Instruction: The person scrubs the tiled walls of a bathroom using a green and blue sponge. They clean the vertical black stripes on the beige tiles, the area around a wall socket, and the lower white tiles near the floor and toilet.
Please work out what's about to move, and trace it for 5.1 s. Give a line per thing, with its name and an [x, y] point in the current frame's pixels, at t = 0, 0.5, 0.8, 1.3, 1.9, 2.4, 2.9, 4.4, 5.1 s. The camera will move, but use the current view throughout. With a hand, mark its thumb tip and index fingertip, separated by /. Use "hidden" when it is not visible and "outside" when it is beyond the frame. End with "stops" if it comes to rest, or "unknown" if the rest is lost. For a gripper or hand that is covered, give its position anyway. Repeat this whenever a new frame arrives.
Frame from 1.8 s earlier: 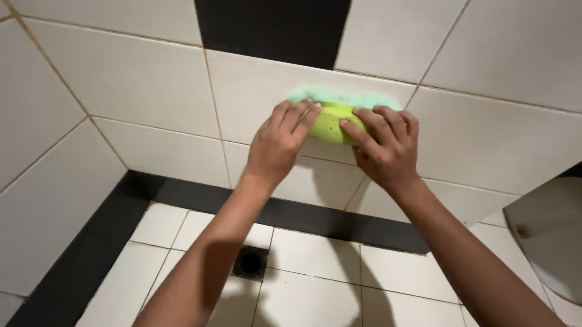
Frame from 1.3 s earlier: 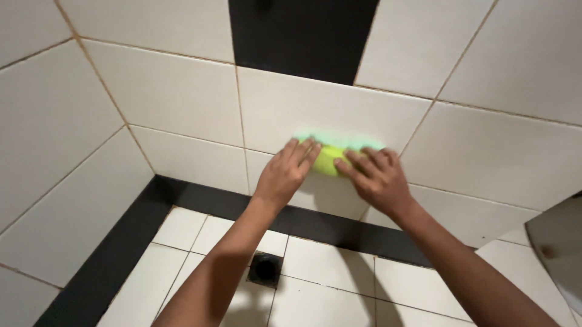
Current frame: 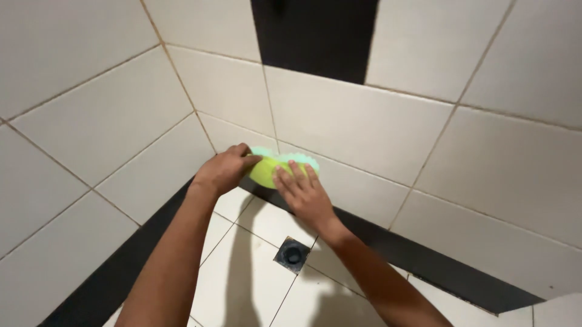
green and blue sponge: [280, 169] [322, 134] [321, 96] [291, 125] [271, 100] [270, 96] [259, 83] [253, 81] [250, 85]
left hand: [246, 168]/[261, 159] [276, 134]/[298, 118] [274, 107]/[295, 82] [261, 129]/[271, 113] [252, 110]/[258, 91] [249, 112]/[254, 89] [239, 101]/[241, 75] [227, 96]/[230, 71] [223, 97]/[227, 75]
right hand: [297, 190]/[277, 173] [316, 159]/[313, 143] [333, 126]/[319, 107] [315, 137]/[294, 126] [292, 116]/[273, 99] [290, 111]/[271, 97] [279, 108]/[261, 89] [270, 95]/[253, 84] [268, 98]/[251, 90]

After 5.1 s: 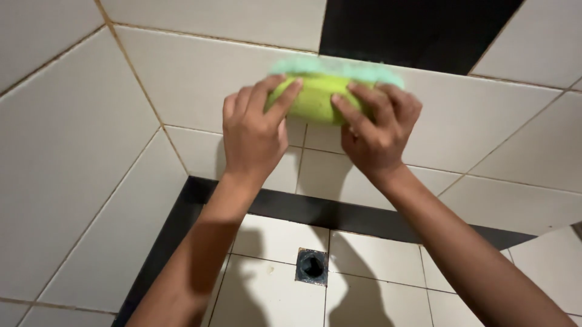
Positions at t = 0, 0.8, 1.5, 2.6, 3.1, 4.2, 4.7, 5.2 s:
green and blue sponge: [332, 92] [309, 118] [288, 128] [277, 166] [283, 115] [297, 96] [296, 74] [284, 118]
left hand: [278, 112]/[299, 80] [261, 133]/[279, 107] [245, 145]/[257, 122] [240, 182]/[256, 164] [230, 149]/[248, 116] [271, 130]/[266, 99] [273, 127]/[261, 82] [258, 145]/[263, 114]
right hand: [351, 107]/[335, 99] [324, 131]/[309, 123] [301, 142]/[286, 134] [294, 180]/[270, 172] [292, 132]/[277, 123] [309, 123]/[286, 102] [308, 83]/[282, 74] [302, 126]/[283, 126]

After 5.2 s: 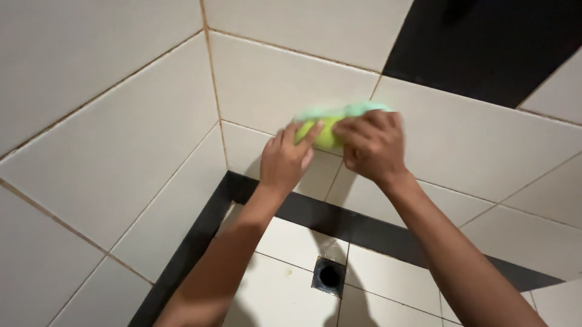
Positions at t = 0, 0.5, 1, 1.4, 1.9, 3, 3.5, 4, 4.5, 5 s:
green and blue sponge: [338, 127] [343, 133] [353, 121] [366, 93] [355, 118] [343, 129] [348, 122] [363, 89] [372, 94] [397, 96]
left hand: [308, 149]/[321, 121] [309, 145]/[321, 124] [321, 139]/[332, 113] [328, 115]/[336, 85] [325, 134]/[328, 113] [325, 134]/[319, 121] [326, 133]/[326, 116] [339, 101]/[339, 79] [345, 111]/[348, 88] [364, 102]/[383, 82]
right hand: [355, 136]/[338, 134] [358, 149]/[347, 129] [367, 138]/[353, 120] [385, 115]/[369, 93] [362, 124]/[354, 126] [354, 134]/[340, 128] [359, 134]/[347, 119] [377, 110]/[366, 83] [386, 103]/[378, 91] [410, 115]/[405, 90]

